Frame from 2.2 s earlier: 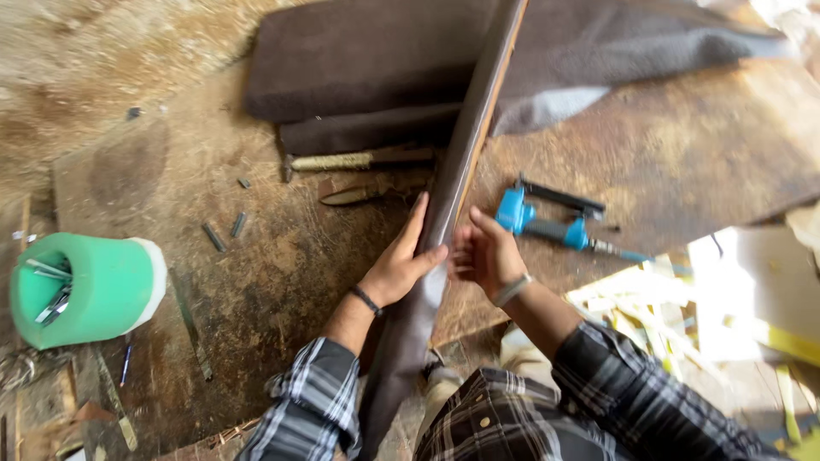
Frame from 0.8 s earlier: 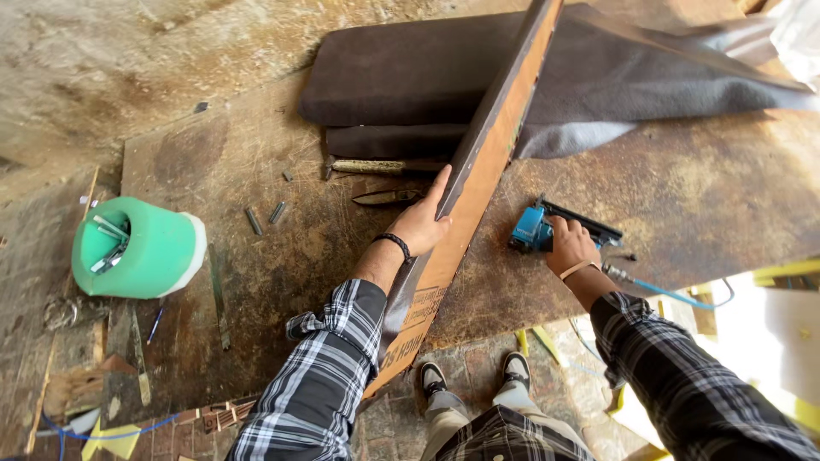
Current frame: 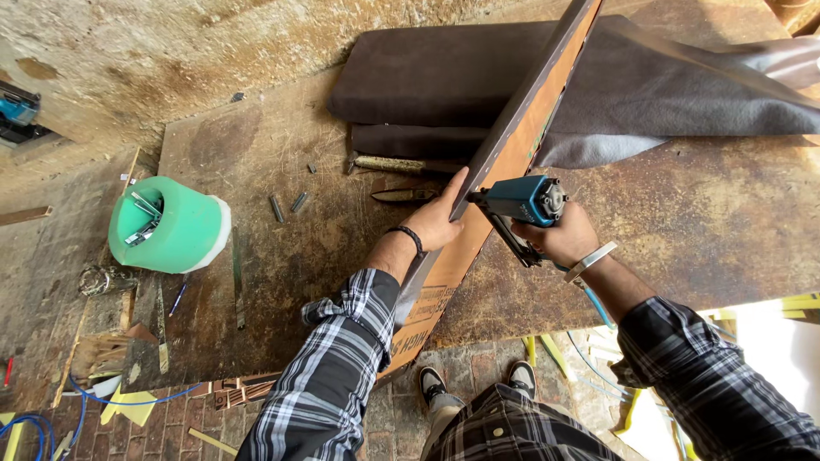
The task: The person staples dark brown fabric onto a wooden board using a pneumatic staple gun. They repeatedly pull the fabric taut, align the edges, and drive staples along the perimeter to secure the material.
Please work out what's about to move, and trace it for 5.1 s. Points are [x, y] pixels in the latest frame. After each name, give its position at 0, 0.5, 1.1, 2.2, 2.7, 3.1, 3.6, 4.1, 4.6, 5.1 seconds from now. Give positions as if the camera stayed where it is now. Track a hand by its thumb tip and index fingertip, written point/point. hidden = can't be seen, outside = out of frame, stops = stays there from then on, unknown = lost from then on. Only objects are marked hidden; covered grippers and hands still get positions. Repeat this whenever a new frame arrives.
plywood panel edged with brown fabric: [502, 166] [489, 175] [478, 200] [489, 171] [490, 174] [500, 164] [498, 167] [492, 179] [483, 192] [478, 192]
blue pneumatic staple gun: [523, 211] [533, 230] [531, 261] [531, 261] [546, 260] [500, 243] [477, 268] [550, 250] stops
left hand: [460, 226]/[461, 164] [450, 268]/[437, 194] [445, 267]/[442, 222] [453, 250]/[446, 198] [431, 264]/[434, 205] [429, 266]/[431, 209] [424, 275]/[435, 202] [455, 260]/[443, 203] [410, 305]/[422, 275] [433, 301]/[429, 254]
right hand: [513, 229]/[518, 217] [524, 250]/[543, 243] [483, 241]/[460, 245] [467, 239]/[478, 245] [542, 276]/[543, 242] [498, 260]/[509, 244] [479, 284]/[495, 283] [482, 269]/[498, 251] [485, 261]/[470, 263] [480, 265]/[466, 265]

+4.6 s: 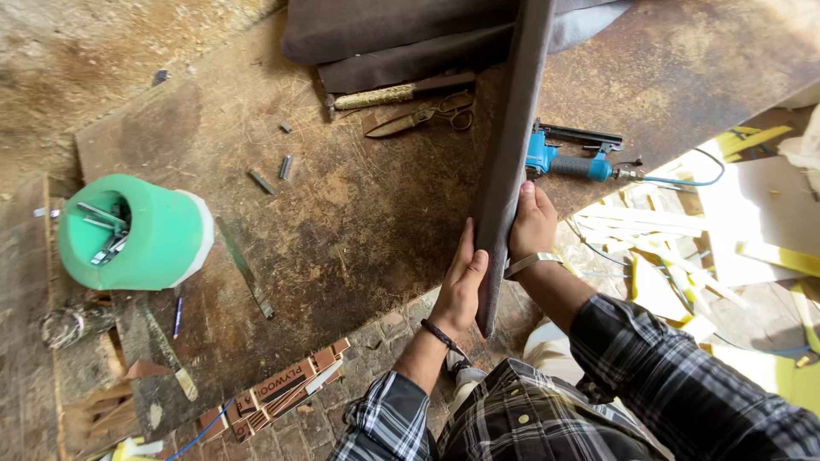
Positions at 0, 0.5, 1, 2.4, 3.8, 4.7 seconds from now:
plywood panel edged with brown fabric: [519, 102] [509, 109] [514, 77] [540, 86] [530, 105] [504, 105]
blue pneumatic staple gun: [570, 155] [570, 155] [570, 155] [526, 227] [554, 279] [568, 278]
left hand: [479, 248]/[468, 217] [501, 235]/[469, 192] [491, 213]/[466, 168] [476, 250]/[458, 175] [488, 223]/[462, 175] [438, 227]/[418, 183]
right hand: [531, 182]/[509, 191] [518, 192]/[501, 198] [491, 187]/[480, 198] [538, 253]/[539, 243] [549, 289]/[516, 283] [575, 301]/[569, 293]

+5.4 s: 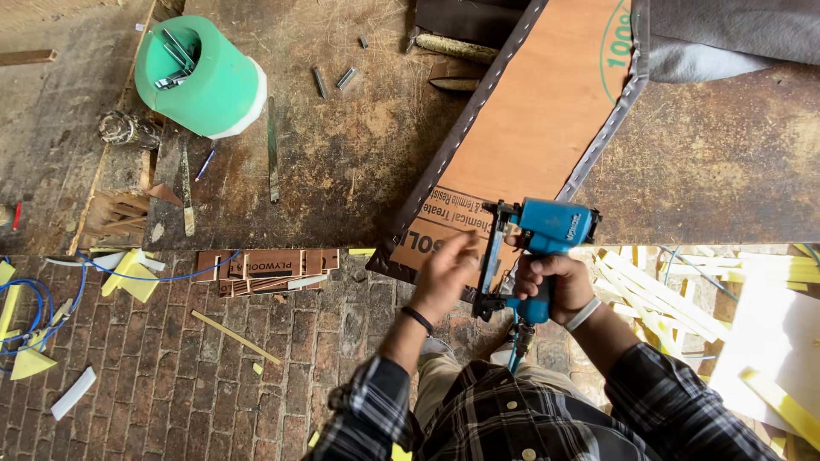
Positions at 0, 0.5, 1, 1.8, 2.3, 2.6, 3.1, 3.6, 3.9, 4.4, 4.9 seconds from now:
plywood panel edged with brown fabric: [545, 109] [545, 109] [545, 109] [545, 109] [545, 109] [545, 109] [556, 110] [518, 105] [521, 91] [539, 88] [543, 86]
blue pneumatic staple gun: [536, 250] [499, 232] [463, 241] [412, 241] [399, 243] [407, 216] [389, 227] [451, 213] [469, 212] [468, 199] [468, 206]
left hand: [475, 258]/[475, 236] [470, 285]/[458, 266] [431, 252]/[461, 257] [402, 254]/[425, 269] [393, 257]/[419, 274] [396, 242]/[407, 238] [443, 259]/[434, 258] [424, 235]/[410, 222] [414, 222]/[400, 205] [411, 216]/[396, 195] [417, 219]/[402, 197]
right hand: [537, 266]/[509, 242] [514, 237]/[486, 222] [490, 247]/[467, 238] [461, 248]/[441, 238] [449, 250]/[425, 244] [430, 230]/[436, 208] [430, 248]/[441, 247] [486, 250]/[496, 247] [495, 246]/[505, 230] [493, 238]/[506, 229] [494, 246]/[505, 239]

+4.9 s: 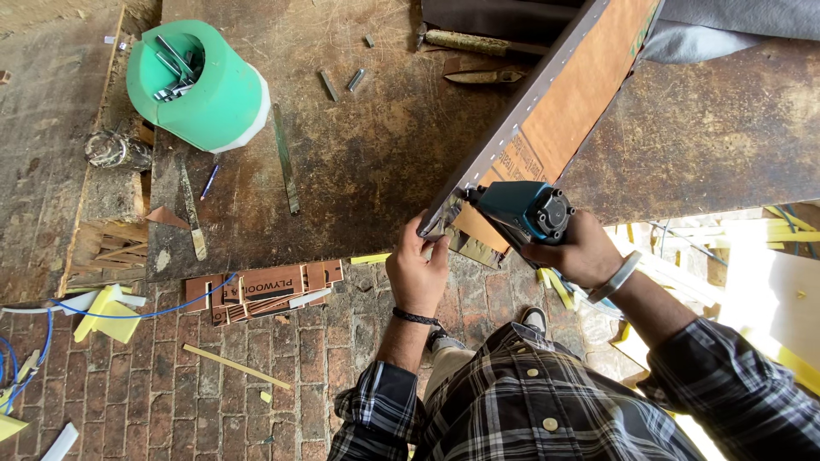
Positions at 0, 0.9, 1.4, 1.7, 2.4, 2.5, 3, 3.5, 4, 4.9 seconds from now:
plywood panel edged with brown fabric: [570, 96] [538, 102] [559, 94] [592, 100] [619, 123] [616, 123] [608, 125] [611, 126] [614, 134] [625, 114]
blue pneumatic staple gun: [523, 220] [512, 208] [530, 185] [541, 183] [570, 172] stops
brass-handled scissors: [489, 77] [489, 77] [489, 77] [489, 77] [489, 77] [494, 75] [482, 77] [462, 183] [458, 196] [452, 176]
left hand: [447, 235]/[428, 214] [417, 248]/[400, 239] [420, 242]/[373, 233] [418, 234]/[381, 218] [446, 232]/[414, 212] [443, 241]/[423, 229] [437, 231]/[408, 206] [444, 221]/[404, 178] stops
right hand: [531, 255]/[538, 247] [523, 244]/[528, 204] [524, 225]/[511, 195] [528, 243]/[507, 213] [526, 107]/[528, 108] [522, 110]/[522, 103] [491, 145]/[488, 160] [480, 236]/[493, 265] [471, 245]/[482, 270] [478, 215]/[468, 237]

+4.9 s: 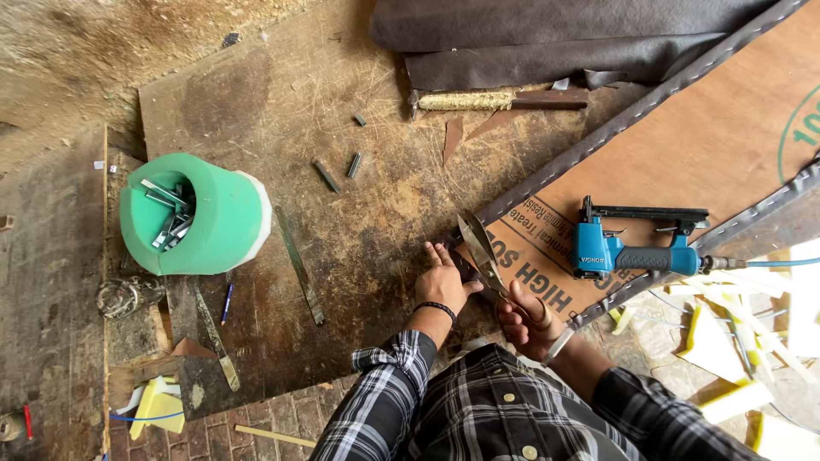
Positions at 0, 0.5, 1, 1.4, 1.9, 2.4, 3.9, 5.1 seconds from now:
plywood panel edged with brown fabric: [679, 160] [681, 156] [660, 168] [660, 168] [660, 168] [681, 154] [729, 165] outside
blue pneumatic staple gun: [634, 245] [634, 245] [634, 245] [634, 245] [634, 245] [616, 240] outside outside
brass-handled scissors: [489, 269] [465, 198] [408, 263] [376, 244] [346, 188] [486, 98] stops
left hand: [481, 289]/[433, 243] [469, 279]/[432, 246] [390, 216]/[393, 214] [334, 234]/[328, 230] [351, 210]/[363, 205] [487, 194]/[468, 167] [525, 188]/[494, 182] outside
right hand: [519, 283]/[512, 309] [496, 225]/[496, 254] [470, 278]/[473, 312] [395, 261]/[410, 272] [512, 259]/[507, 240] [560, 293]/[592, 227] [812, 221]/[796, 217] outside

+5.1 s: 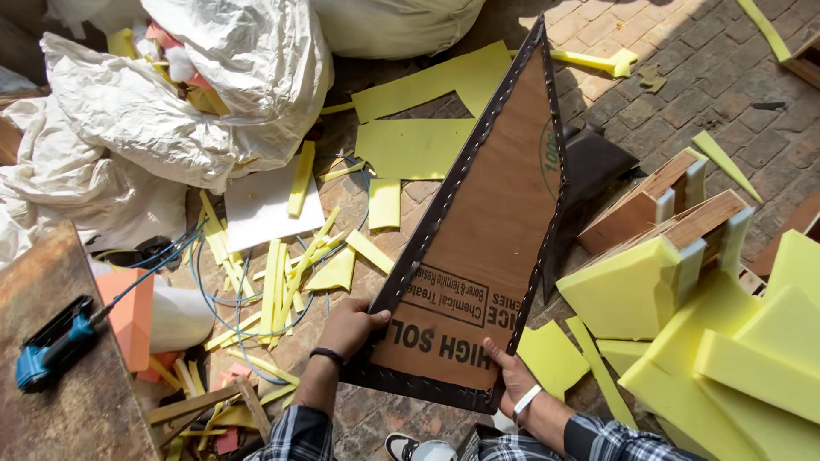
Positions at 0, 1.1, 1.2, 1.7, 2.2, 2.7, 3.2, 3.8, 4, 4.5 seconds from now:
plywood panel edged with brown fabric: [480, 230] [534, 182] [534, 182] [534, 182] hidden hidden hidden hidden hidden hidden
blue pneumatic staple gun: [58, 346] [58, 346] [58, 346] [58, 346] [58, 346] [58, 346] [88, 309] [138, 267] stops
left hand: [387, 314]/[387, 314] [413, 390]/[407, 387] [413, 390]/[407, 387] [432, 418]/[425, 407] outside outside outside outside outside outside
right hand: [490, 334]/[480, 331] [508, 313]/[524, 314] [508, 313]/[523, 313] [462, 388]/[465, 374] outside [214, 406]/[182, 385] [86, 339]/[77, 343] [100, 366]/[64, 352] [120, 360]/[57, 357] [164, 348]/[94, 362]

